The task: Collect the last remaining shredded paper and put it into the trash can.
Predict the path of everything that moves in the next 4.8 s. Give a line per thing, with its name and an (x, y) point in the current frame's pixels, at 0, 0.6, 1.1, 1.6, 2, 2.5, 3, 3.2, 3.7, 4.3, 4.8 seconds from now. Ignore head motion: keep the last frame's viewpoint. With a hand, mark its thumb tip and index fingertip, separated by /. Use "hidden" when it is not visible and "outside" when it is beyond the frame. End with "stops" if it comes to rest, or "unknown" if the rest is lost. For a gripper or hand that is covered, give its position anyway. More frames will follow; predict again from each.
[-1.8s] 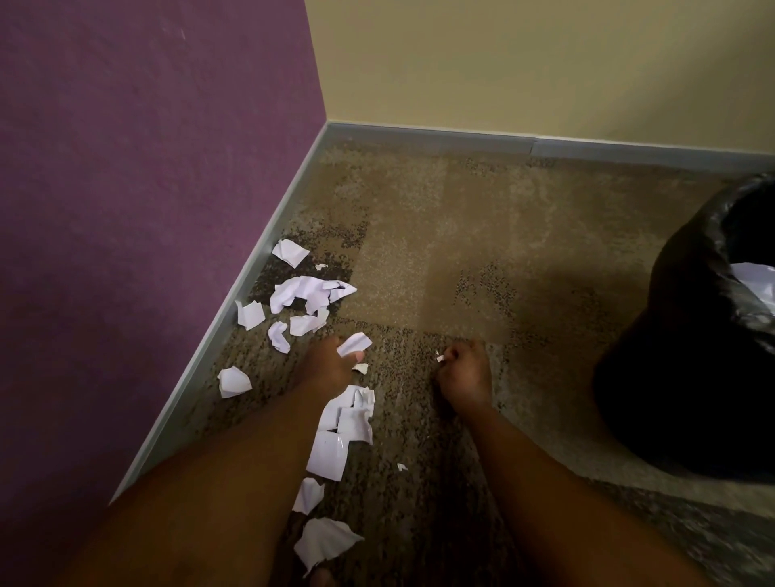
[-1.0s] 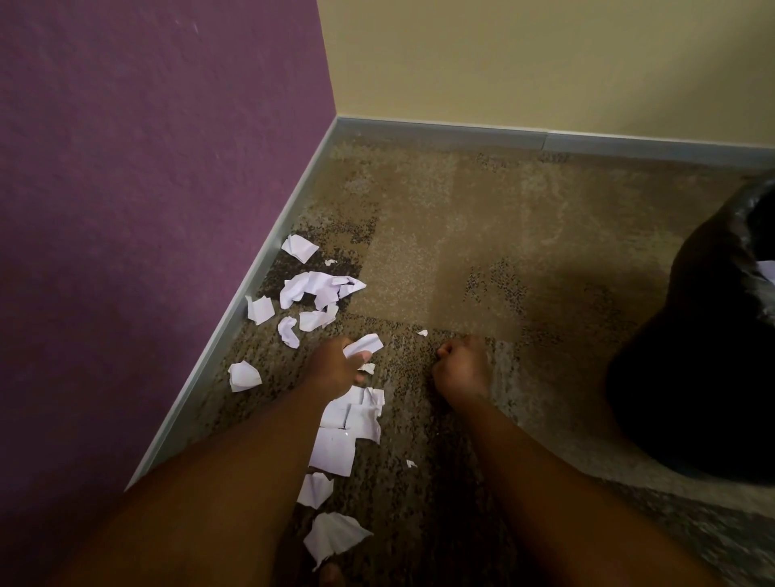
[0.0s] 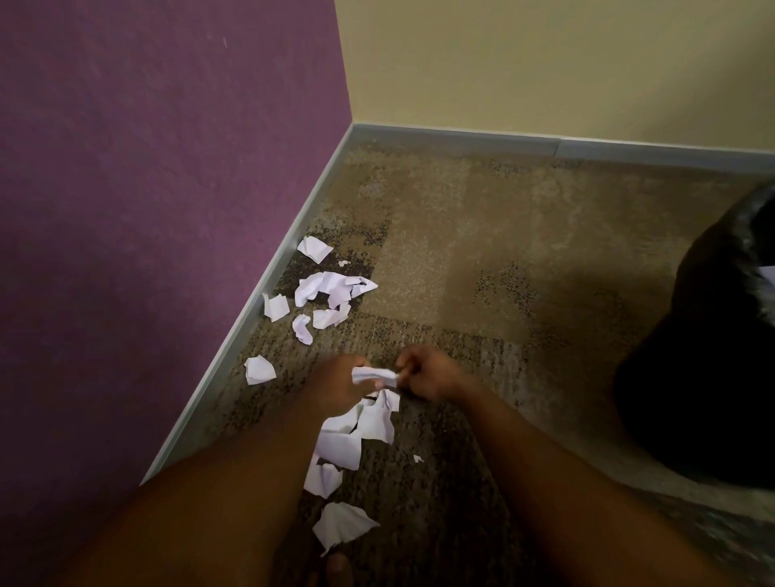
bunch of torn white paper: (363, 414) (350, 429) (353, 426) (366, 397) (410, 326) (538, 224) outside outside hidden hidden hidden
left hand: (381, 383)/(365, 383) (364, 435)/(352, 400) (353, 463)/(351, 402) (375, 422)/(354, 397) (423, 349)/(395, 314) (542, 239)/(531, 236) outside outside outside (504, 301)/(506, 290) (386, 481)/(369, 404)
right hand: (407, 376)/(401, 369) (379, 441)/(373, 419) (370, 444)/(358, 397) (388, 396)/(384, 405) (438, 339)/(434, 338) (568, 219)/(564, 202) outside outside outside (505, 297)/(505, 307) (441, 434)/(431, 432)

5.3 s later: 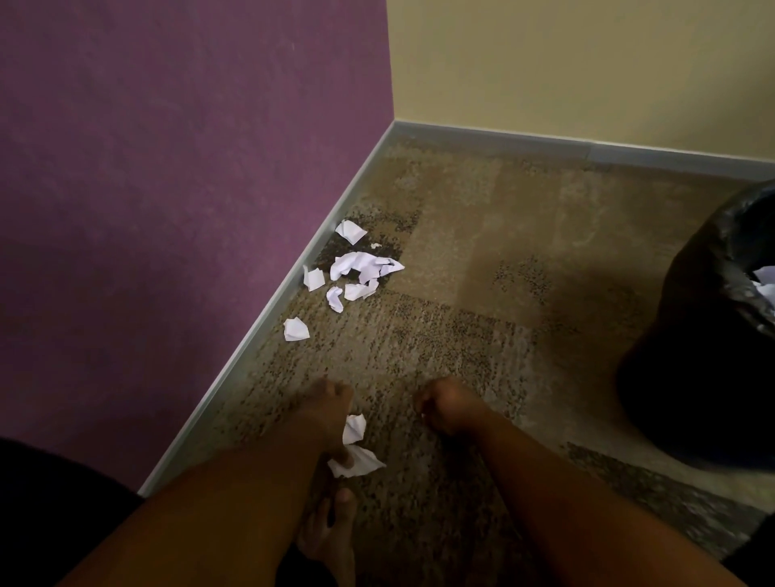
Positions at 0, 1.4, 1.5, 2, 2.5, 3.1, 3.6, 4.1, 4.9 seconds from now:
small bunch of white paper scraps: (354, 448) (388, 421) (406, 396) (582, 239) outside hidden hidden hidden hidden
left hand: (350, 467)/(347, 404) (385, 420)/(379, 410) (398, 396)/(390, 388) (530, 260)/(501, 270) (712, 175)/(679, 186) outside (527, 218)/(531, 217) (359, 288)/(336, 278) (360, 284)/(321, 255)
right hand: (433, 415)/(425, 419) (416, 420)/(411, 419) (433, 393)/(432, 387) (531, 269)/(541, 270) (738, 163)/(748, 167) outside (554, 222)/(556, 218) (393, 298)/(419, 277) (356, 293)/(386, 250)

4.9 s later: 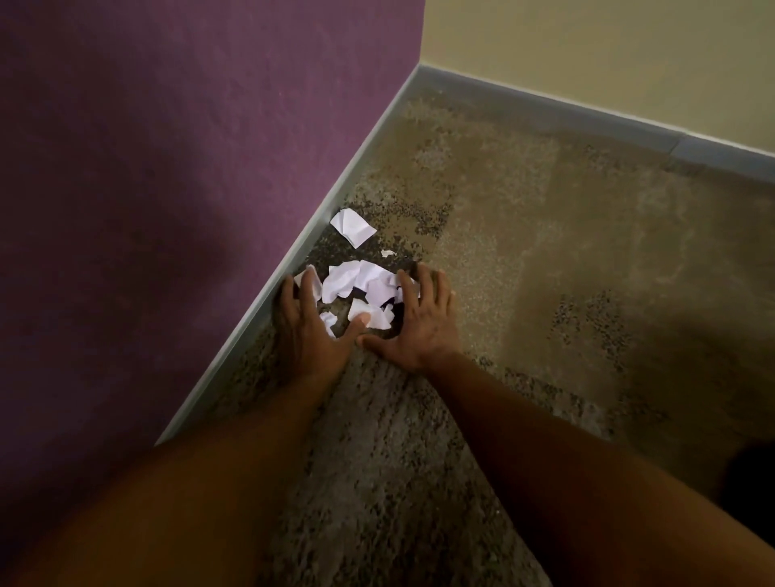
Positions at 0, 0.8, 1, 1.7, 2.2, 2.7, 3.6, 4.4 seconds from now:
bunch of crumpled white paper scraps: (358, 287) (378, 265) (382, 263) (407, 294) (471, 350) (586, 297) outside hidden
left hand: (366, 316)/(310, 269) (401, 276)/(388, 227) (403, 269)/(379, 232) (419, 293)/(394, 296) (499, 354)/(447, 359) (633, 304)/(565, 308) outside unknown
right hand: (359, 333)/(405, 267) (383, 283)/(381, 254) (391, 272)/(384, 251) (418, 303)/(406, 293) (477, 369)/(465, 356) (583, 323)/(581, 301) outside unknown

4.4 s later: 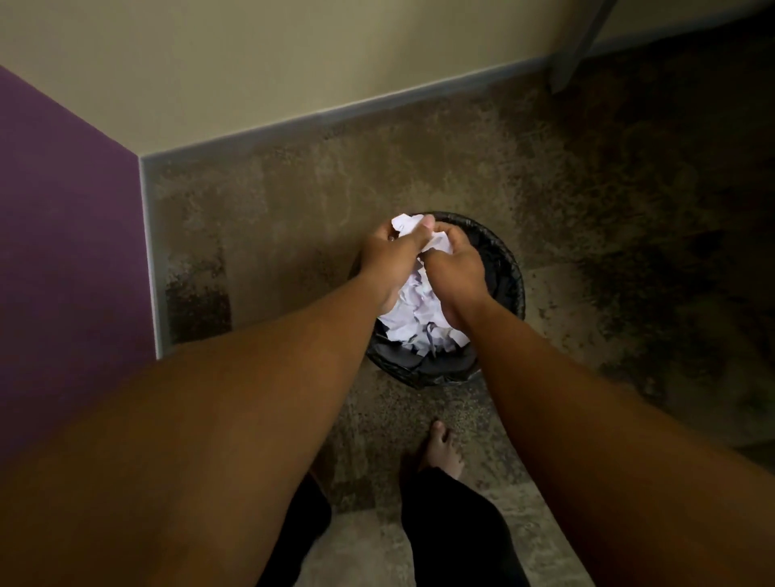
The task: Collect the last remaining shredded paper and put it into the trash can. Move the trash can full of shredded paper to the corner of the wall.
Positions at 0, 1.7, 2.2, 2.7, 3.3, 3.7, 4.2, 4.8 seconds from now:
black trash can with liner: (438, 300) (438, 300) (438, 298) (387, 255) (248, 188) (166, 164) (119, 143) (100, 136)
left hand: (435, 218)/(424, 226) (374, 302)/(362, 286) (357, 308)/(344, 299) (302, 269)/(297, 264) (204, 236)/(192, 250) (144, 232)/(134, 240) (122, 205)/(119, 218) (107, 193)/(115, 212)
right hand: (424, 247)/(418, 230) (477, 320)/(497, 326) unknown

